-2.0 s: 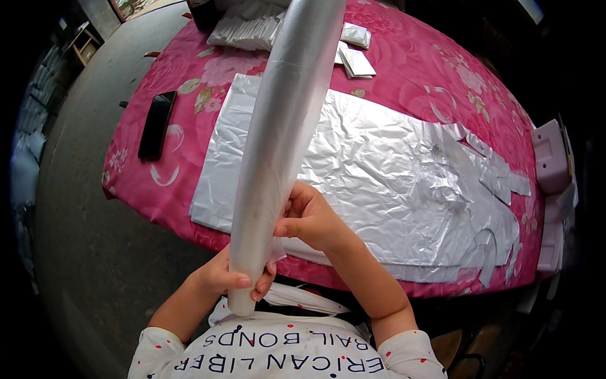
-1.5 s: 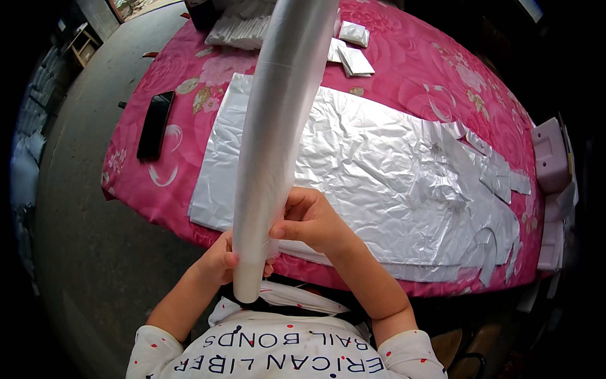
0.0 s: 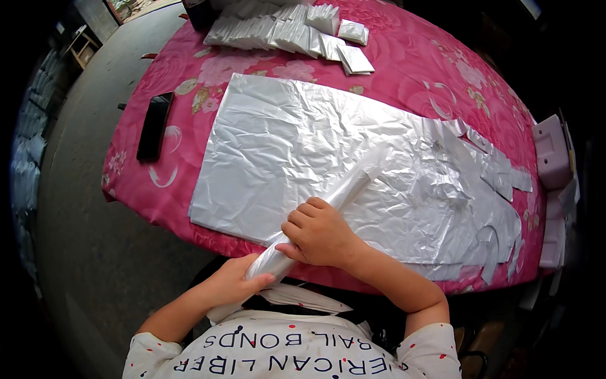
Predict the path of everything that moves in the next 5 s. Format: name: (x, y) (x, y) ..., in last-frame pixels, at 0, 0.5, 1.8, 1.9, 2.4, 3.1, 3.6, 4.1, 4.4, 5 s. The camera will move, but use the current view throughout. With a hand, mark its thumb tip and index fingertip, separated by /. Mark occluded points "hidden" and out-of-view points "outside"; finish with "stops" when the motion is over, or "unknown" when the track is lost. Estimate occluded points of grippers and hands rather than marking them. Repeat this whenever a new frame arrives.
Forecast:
cream plastic tube: (282, 254) (295, 239) (295, 242) (292, 247) (292, 246) (292, 245) (292, 244) stops
translucent plastic bag: (328, 204) (314, 219) (314, 222) (318, 221) (317, 222) (317, 222) (321, 219) stops
right hand: (281, 246)/(293, 232) (361, 163)/(370, 158) (335, 204)/(340, 165) (308, 253)/(296, 218) (368, 193)/(367, 171) (361, 176)/(357, 177) (378, 158)/(374, 162) (370, 159)/(364, 174) (357, 176)/(359, 179) (375, 160)/(371, 168)

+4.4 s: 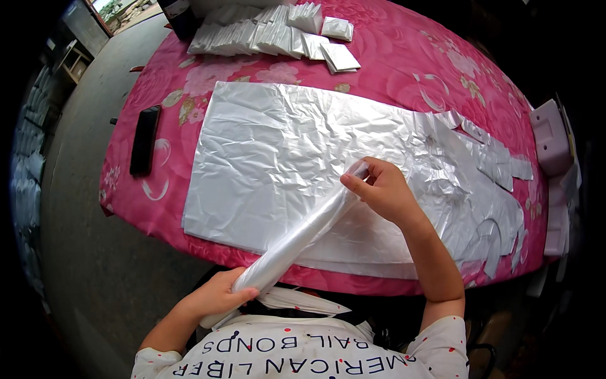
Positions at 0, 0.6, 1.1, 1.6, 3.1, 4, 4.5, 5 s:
cream plastic tube: (292, 246) (292, 247) (292, 247) (293, 248) (293, 253) (308, 207) (313, 200) (313, 201)
translucent plastic bag: (311, 226) (314, 224) (310, 228) (316, 225) (323, 220) (322, 180) (327, 178) (327, 171)
left hand: (257, 293)/(258, 278) (258, 293)/(259, 278) (259, 293)/(259, 279) (259, 293)/(260, 284) (258, 302)/(257, 281) (290, 222)/(301, 193) (300, 282)/(311, 231) (324, 284)/(321, 236)
right hand: (346, 177)/(350, 180) (364, 160)/(361, 168) (343, 174)/(347, 181) (356, 160)/(361, 167) (371, 156)/(377, 162) (368, 114)/(374, 116) (364, 115)/(369, 117) (331, 222)/(335, 190)

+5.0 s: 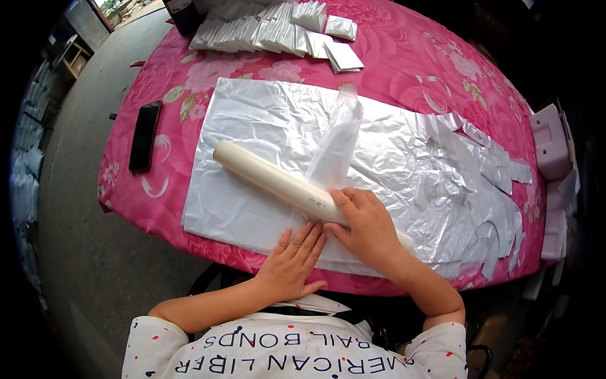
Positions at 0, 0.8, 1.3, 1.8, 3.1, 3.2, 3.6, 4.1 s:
cream plastic tube: (314, 200) (333, 209) (337, 117) (336, 125) stops
translucent plastic bag: (329, 171) (325, 182) (323, 185) (323, 202) (321, 200) (322, 198) (322, 201) (320, 208)
left hand: (324, 283)/(321, 236) (314, 286)/(330, 241) (312, 280)/(337, 262) (302, 286)/(322, 270) (308, 226)/(317, 206) (309, 220)/(316, 202) (309, 234)/(323, 214) (306, 238)/(320, 222)
right hand: (332, 222)/(336, 189) (369, 227)/(364, 195) (358, 137)/(354, 109) (340, 253)/(317, 231) (340, 225)/(334, 212) (341, 221)/(335, 209) (341, 224)/(331, 215) (329, 239)/(322, 231)

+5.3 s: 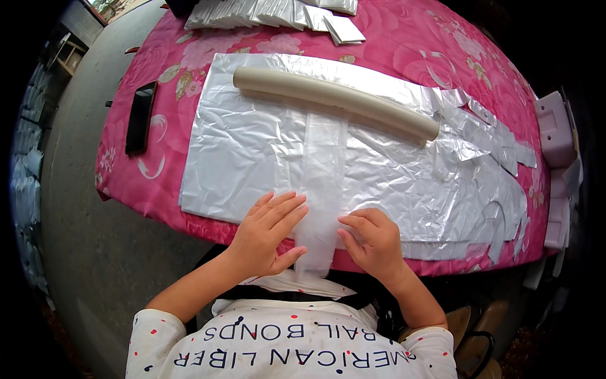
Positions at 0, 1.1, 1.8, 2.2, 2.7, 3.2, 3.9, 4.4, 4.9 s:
translucent plastic bag: (323, 194) (327, 187) (319, 199) (319, 190) (318, 188) (314, 206) (313, 205) (311, 208) (311, 203)
left hand: (305, 251)/(305, 208) (304, 258)/(321, 247) (301, 276)/(315, 260) (285, 232)/(301, 209) (302, 218)/(310, 208) (288, 247)/(305, 240) (302, 265)/(311, 242) (288, 268)/(285, 263) (297, 272)/(298, 269)
right hand: (342, 230)/(344, 218) (340, 221)/(320, 206) (333, 235)/(321, 218) (330, 226)/(326, 211) (324, 229)/(327, 199) (341, 243)/(333, 234) (328, 258)/(345, 236) (316, 272)/(313, 258) (302, 291)/(296, 285)

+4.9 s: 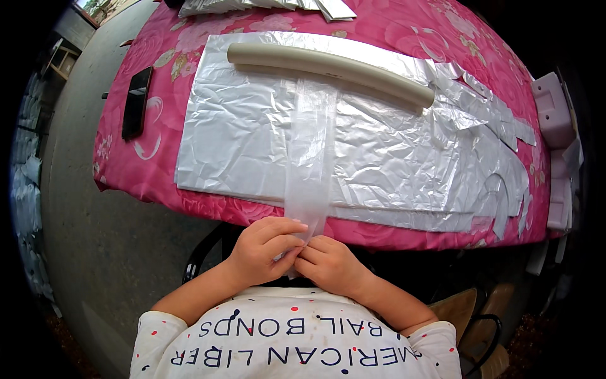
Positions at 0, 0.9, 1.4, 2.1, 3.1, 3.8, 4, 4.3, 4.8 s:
cream plastic tube: (334, 65) (334, 65) (334, 65) (347, 77) (326, 120) (363, 107) (424, 93) (348, 135) (342, 63)
translucent plastic bag: (309, 173) (306, 176) (308, 169) (321, 145) (323, 151) (324, 133) (331, 133) (323, 158) (324, 146)
left hand: (297, 246)/(298, 242) (292, 241)/(308, 227) (283, 204)/(291, 165) (333, 193)/(332, 146) (321, 225)/(331, 172) (317, 233)/(336, 184) (315, 237)/(334, 190) (312, 245)/(337, 204) (304, 234)/(329, 218)
right hand: (303, 268)/(297, 261) (335, 229)/(311, 200) (364, 125)/(351, 97) (371, 108)/(375, 74) (333, 80)/(342, 75) (383, 126)/(380, 92) (425, 112)/(432, 85) (369, 156)/(363, 121) (359, 80)/(348, 54)

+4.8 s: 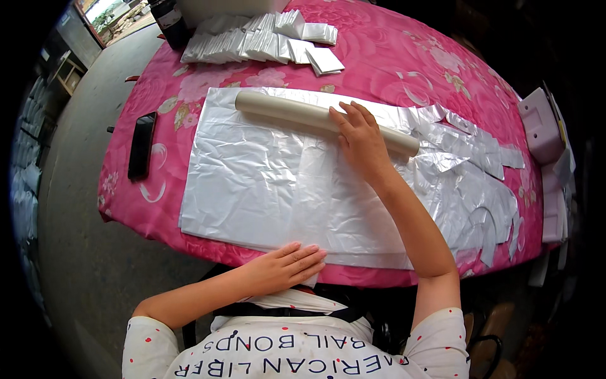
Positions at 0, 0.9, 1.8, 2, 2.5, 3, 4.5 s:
translucent plastic bag: (313, 197) (310, 208) (318, 170) (318, 171) (315, 172) (312, 194) (327, 219)
left hand: (296, 276)/(319, 262) (285, 271)/(308, 225) (309, 217)/(312, 178) (316, 224)/(313, 183) (303, 207)/(312, 178) (295, 233)/(305, 213) (300, 248)/(317, 231)
right hand: (345, 134)/(333, 110) (330, 236)/(314, 223) (327, 188)/(328, 202) (326, 188)/(329, 202) (332, 209)/(326, 182) (332, 224)/(321, 209) (340, 244)/(333, 234)

